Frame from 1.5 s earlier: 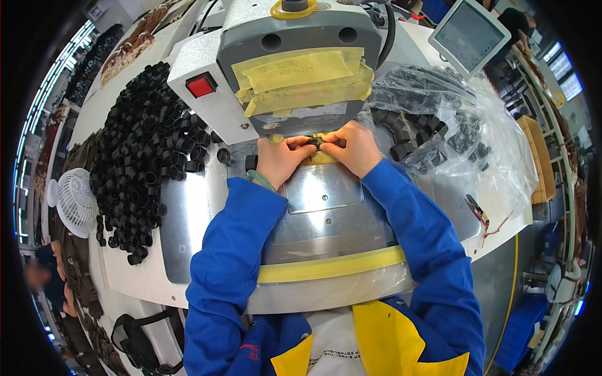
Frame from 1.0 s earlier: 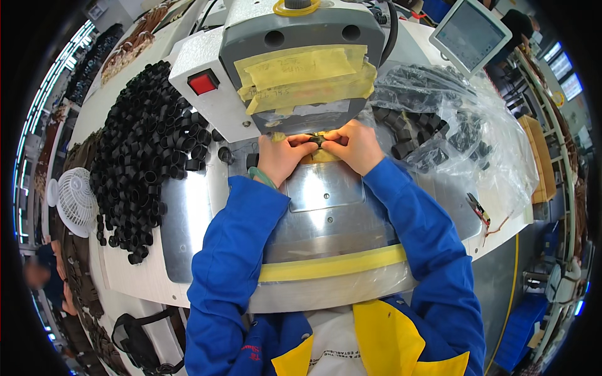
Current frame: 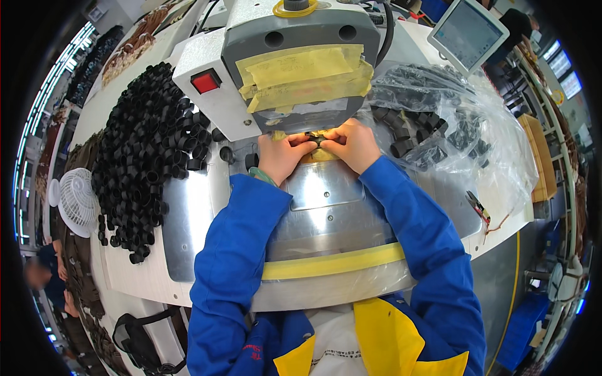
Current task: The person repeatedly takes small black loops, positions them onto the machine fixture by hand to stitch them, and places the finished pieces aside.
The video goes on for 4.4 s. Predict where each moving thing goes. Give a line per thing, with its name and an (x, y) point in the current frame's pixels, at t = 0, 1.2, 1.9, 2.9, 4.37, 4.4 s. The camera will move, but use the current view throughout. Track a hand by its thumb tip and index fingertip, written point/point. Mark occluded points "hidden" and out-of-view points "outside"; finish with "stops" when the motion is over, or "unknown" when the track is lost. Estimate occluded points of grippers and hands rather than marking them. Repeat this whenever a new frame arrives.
small black loop: (317, 139) (291, 167) (247, 157) stops
small black loop: hidden hidden (337, 157) (316, 166) (318, 142) (319, 141)
left hand: (311, 145)/(303, 140) (277, 178)/(282, 160) (326, 186)/(329, 169) (312, 172)/(314, 159) (316, 146)/(308, 140) (316, 145)/(308, 140)
right hand: (324, 145)/(330, 139) (330, 159)/(333, 150) (341, 155)/(341, 130) (325, 174)/(325, 149) (326, 148)/(326, 140) (327, 147)/(327, 138)

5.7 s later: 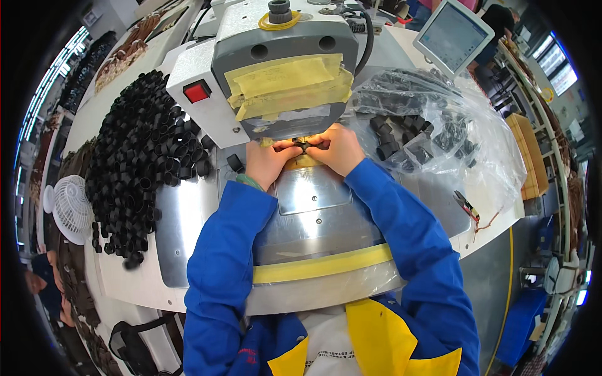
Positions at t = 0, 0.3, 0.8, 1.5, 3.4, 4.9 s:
small black loop: (235, 164) (235, 164) (235, 164) (235, 164) (235, 164) (258, 170)
small black loop: hidden hidden hidden (314, 187) (305, 147) (289, 170)
left hand: (298, 150)/(292, 147) (299, 149)/(293, 148) (302, 151)/(291, 148) (299, 169)/(304, 162) (301, 151)/(293, 148) (271, 181)/(274, 167)
right hand: (312, 150)/(316, 143) (312, 152)/(316, 145) (316, 152)/(320, 144) (308, 187)/(315, 180) (313, 150)/(318, 144) (316, 163)/(322, 154)

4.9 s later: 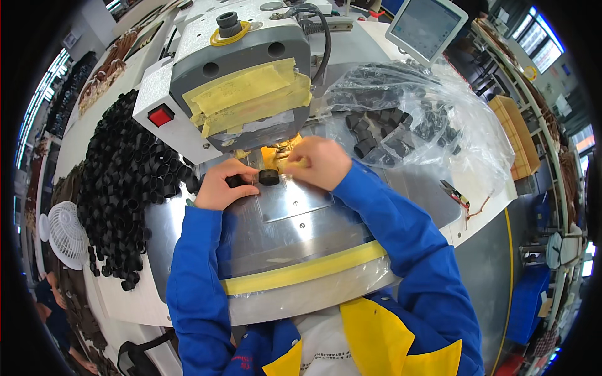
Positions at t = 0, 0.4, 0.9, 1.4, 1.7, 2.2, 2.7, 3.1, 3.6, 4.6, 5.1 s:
small black loop: (269, 177) (207, 175) stops
small black loop: hidden hidden (281, 178) (280, 182) (288, 159) (290, 159) (280, 151) (282, 151) (282, 150) (283, 149) (284, 177)
left hand: (252, 189)/(253, 175) (228, 174)/(227, 164) (278, 187)/(281, 169) (283, 195)/(280, 173) (275, 174)/(277, 161) (262, 171)/(271, 167) (282, 160)/(272, 155) (279, 155)/(272, 153) (279, 154)/(271, 152) (280, 153)/(271, 152) (282, 180)/(275, 173)
right hand: (294, 167)/(299, 158) (352, 115)/(357, 109) (288, 169)/(290, 166) (292, 176)/(293, 171) (297, 166)/(299, 154) (301, 164)/(291, 152) (290, 160)/(286, 152) (292, 155)/(295, 147) (292, 154)/(296, 145) (293, 154)/(297, 147) (295, 178)/(293, 168)

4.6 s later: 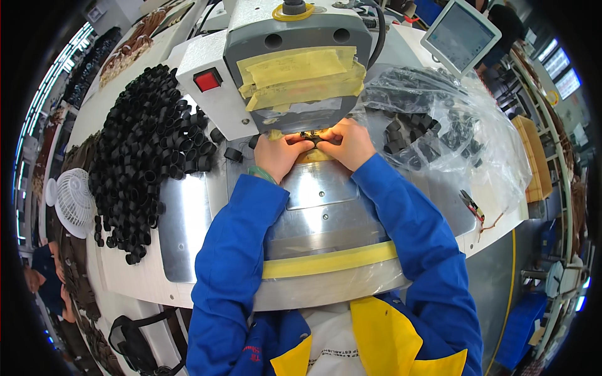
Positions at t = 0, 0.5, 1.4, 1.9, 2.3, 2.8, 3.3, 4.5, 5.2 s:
small black loop: (313, 139) (312, 166) (249, 147) (249, 147) (249, 147) (249, 147) (249, 147) (260, 166) hidden
small black loop: hidden hidden (314, 157) (311, 141) (311, 142) (311, 141) (306, 141) (288, 170) (264, 161)
left hand: (308, 144)/(298, 142) (308, 170)/(301, 162) (305, 163)/(302, 151) (307, 147)/(300, 144) (307, 147)/(301, 144) (307, 147)/(301, 143) (305, 147)/(297, 144) (277, 179)/(279, 163) (258, 155)/(255, 144)
right hand: (321, 145)/(326, 139) (322, 170)/(321, 159) (319, 168)/(322, 159) (319, 146)/(325, 142) (320, 146)/(325, 142) (320, 145)/(325, 140) (316, 147)/(321, 141) (306, 183)/(310, 173) (372, 124)/(369, 116)

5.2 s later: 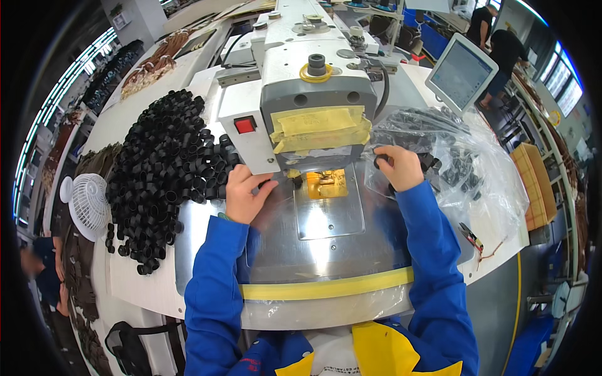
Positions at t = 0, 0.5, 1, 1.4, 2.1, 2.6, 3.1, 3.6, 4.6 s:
small black loop: (284, 193) (266, 186) stops
small black loop: (382, 162) (323, 198) (326, 198) (327, 187) (323, 179) (324, 178) (324, 178) (322, 177) hidden
left hand: (276, 187)/(273, 177) (324, 205)/(324, 188) (321, 202)/(322, 193) (306, 196)/(314, 195) (320, 183)/(313, 177) (319, 183)/(314, 179) (320, 182)/(313, 180) (319, 183)/(312, 181) (311, 198)/(311, 198)
right hand: (379, 163)/(377, 156) (328, 191)/(333, 194) (335, 204)/(336, 195) (336, 193)/(328, 181) (332, 183)/(336, 178) (331, 182)/(336, 177) (330, 184)/(336, 175) (328, 184)/(335, 179) (317, 202)/(323, 195)

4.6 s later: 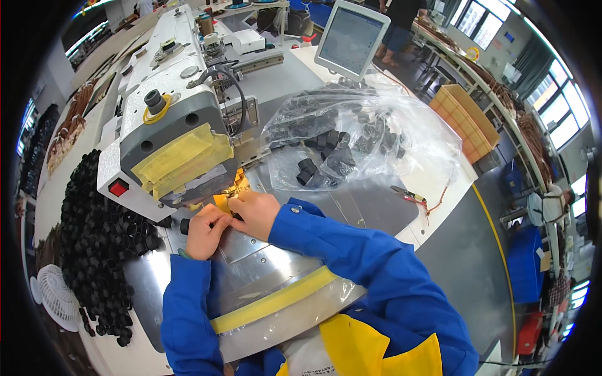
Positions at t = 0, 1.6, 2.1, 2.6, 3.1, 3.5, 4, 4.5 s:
left hand: (227, 220)/(228, 219) (233, 200)/(227, 198) (232, 200)/(226, 197) (231, 200)/(226, 197) (229, 202)/(223, 198) (230, 201)/(223, 199) (231, 211)/(222, 206) (183, 230)/(183, 220)
right hand: (234, 222)/(237, 212) (243, 197)/(247, 189) (242, 197)/(245, 187) (242, 197)/(245, 187) (238, 198)/(242, 190) (238, 199)/(242, 191) (243, 207)/(245, 198) (290, 163)/(300, 154)

